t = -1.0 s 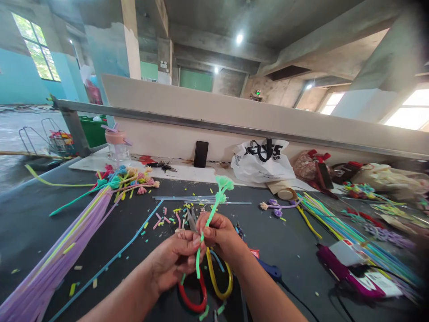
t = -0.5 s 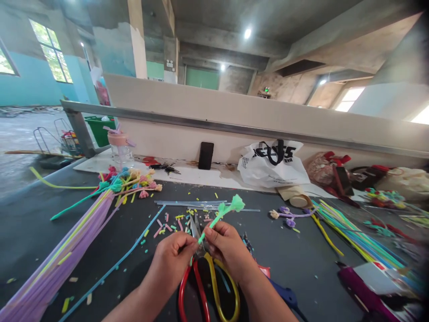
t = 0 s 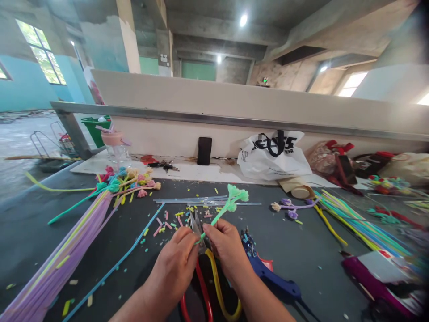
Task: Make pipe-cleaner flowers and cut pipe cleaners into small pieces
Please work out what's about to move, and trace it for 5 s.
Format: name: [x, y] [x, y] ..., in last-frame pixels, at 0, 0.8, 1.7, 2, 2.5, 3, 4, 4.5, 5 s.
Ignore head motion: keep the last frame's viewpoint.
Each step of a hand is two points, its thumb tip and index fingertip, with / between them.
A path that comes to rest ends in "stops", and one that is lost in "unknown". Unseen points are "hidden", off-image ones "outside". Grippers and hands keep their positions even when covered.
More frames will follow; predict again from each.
mint green pipe-cleaner flower sprig: [217, 217] [210, 219] [213, 234] [203, 225] [204, 228] [204, 230] [204, 228] [210, 230] [215, 240]
left hand: [197, 245]/[204, 246] [197, 244]/[203, 244] [209, 262]/[201, 266] [200, 243]/[196, 253] [198, 249]/[197, 261] [202, 249]/[195, 261] [202, 249]/[198, 258] [206, 249]/[203, 261] [215, 270]/[214, 291]
right hand: [204, 224]/[213, 237] [203, 231]/[211, 240] [208, 244]/[208, 250] [198, 237]/[202, 240] [198, 239]/[207, 245] [196, 242]/[205, 246] [207, 230]/[205, 238] [206, 238]/[208, 242] [217, 247]/[216, 258]

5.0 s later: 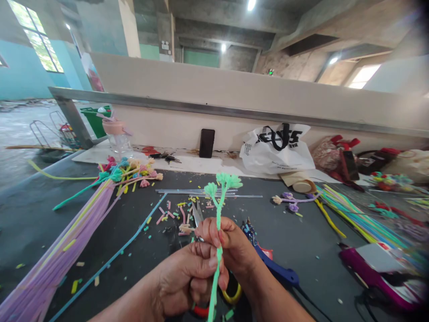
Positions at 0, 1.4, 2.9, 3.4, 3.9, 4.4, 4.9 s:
mint green pipe-cleaner flower sprig: [219, 228] [208, 215] [215, 219] [214, 215] [216, 220] [222, 221] [214, 219]
left hand: [218, 256]/[217, 275] [204, 234]/[198, 248] [208, 239]/[205, 247] [195, 231]/[199, 235] [202, 234]/[197, 242] [203, 241]/[200, 245] [201, 240]/[199, 246]
right hand: [221, 234]/[219, 245] [201, 229]/[205, 234] [207, 226]/[209, 230] [204, 221]/[206, 233] [199, 232]/[204, 239] [206, 237]/[205, 239] [214, 217]/[204, 223]

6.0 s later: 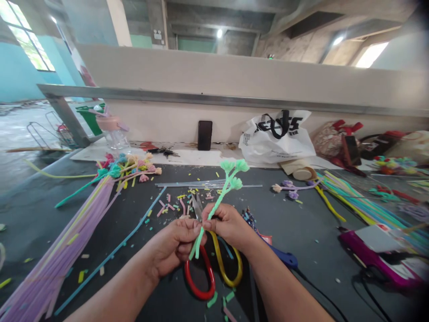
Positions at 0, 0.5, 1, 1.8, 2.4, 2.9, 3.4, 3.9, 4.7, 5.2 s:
mint green pipe-cleaner flower sprig: [214, 208] [218, 214] [213, 213] [215, 208] [213, 215] [216, 204] [218, 213] [209, 203] [212, 209] [224, 213]
left hand: [204, 229]/[202, 236] [209, 239]/[213, 240] [210, 234]/[212, 244] [205, 228]/[205, 239] [210, 235]/[207, 248] [207, 233]/[210, 232] [214, 241]/[211, 255] [196, 225]/[198, 231] [209, 230]/[202, 238] [210, 245]/[205, 259]
right hand: [203, 225]/[206, 225] [210, 227]/[211, 226] [208, 228]/[207, 226] [204, 223]/[207, 221] [215, 216]/[208, 220] [208, 217]/[214, 219] [218, 226]/[214, 231] [198, 219]/[207, 221] [207, 223]/[209, 225] [215, 220]/[228, 231]

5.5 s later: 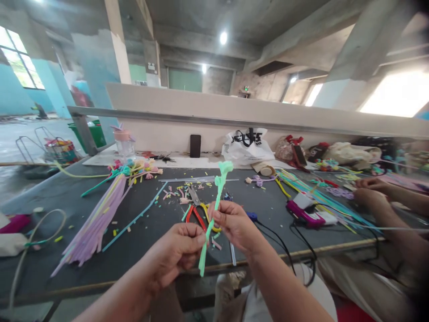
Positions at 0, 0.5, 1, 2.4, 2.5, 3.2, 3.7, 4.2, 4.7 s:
mint green pipe-cleaner flower sprig: [215, 210] [212, 242] [208, 252] [199, 256] [200, 255] [200, 257] stops
left hand: [210, 237]/[201, 247] [205, 280]/[197, 290] [201, 293]/[190, 302] [202, 279]/[193, 295] [203, 279]/[194, 296] [203, 283]/[195, 296] [203, 288]/[195, 300] [204, 287]/[197, 298] [203, 285]/[197, 301]
right hand: [211, 214]/[212, 219] [212, 259]/[205, 267] [195, 284]/[202, 283] [206, 302]/[193, 304] [207, 300]/[194, 304] [209, 293]/[201, 297] [205, 295]/[203, 302] [202, 288]/[208, 293] [198, 284]/[209, 289]

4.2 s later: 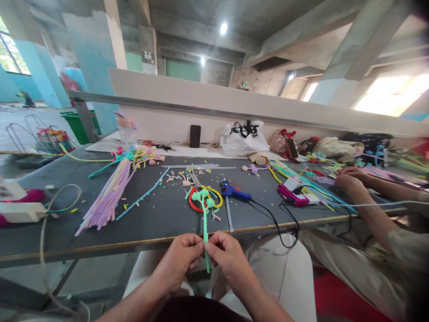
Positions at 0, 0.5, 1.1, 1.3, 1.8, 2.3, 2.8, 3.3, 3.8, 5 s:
mint green pipe-cleaner flower sprig: [205, 224] [205, 224] [205, 223] [205, 223] [202, 220] [203, 219] [203, 222] [206, 216] [206, 209] [224, 250]
left hand: [208, 242]/[202, 252] [208, 241]/[203, 254] [209, 243]/[202, 255] [210, 246]/[202, 255] [206, 243]/[201, 252] [202, 248]/[197, 254] [204, 246]/[196, 252] [200, 255]/[196, 255] [199, 245]/[191, 251] [181, 240]/[197, 233]
right hand: [206, 245]/[211, 250] [204, 241]/[212, 246] [205, 244]/[215, 240] [206, 242]/[213, 239] [217, 251]/[213, 255] [211, 235]/[206, 244] [210, 251]/[208, 258] [206, 240]/[203, 245] [206, 238]/[203, 245] [197, 222]/[200, 227]

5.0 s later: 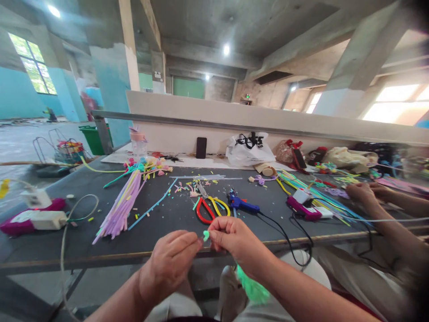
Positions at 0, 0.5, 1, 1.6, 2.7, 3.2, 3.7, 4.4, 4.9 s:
mint green pipe-cleaner flower sprig: [235, 264] [236, 265] [232, 269] [222, 245] [225, 264] [220, 264] [218, 265] [210, 260] [204, 269]
left hand: [191, 252]/[207, 246] [206, 240]/[211, 230] [199, 243]/[211, 247] [198, 227]/[197, 232] [202, 229]/[204, 228] [202, 221]/[201, 229] [201, 229]/[199, 230] [206, 229]/[204, 235] [210, 231]/[206, 236]
right hand: [207, 234]/[210, 240] [212, 230]/[214, 238] [206, 251]/[211, 251] [209, 236]/[207, 236] [203, 238]/[201, 234] [204, 225]/[202, 234] [202, 233]/[201, 236] [207, 223]/[209, 226] [209, 224]/[211, 227]

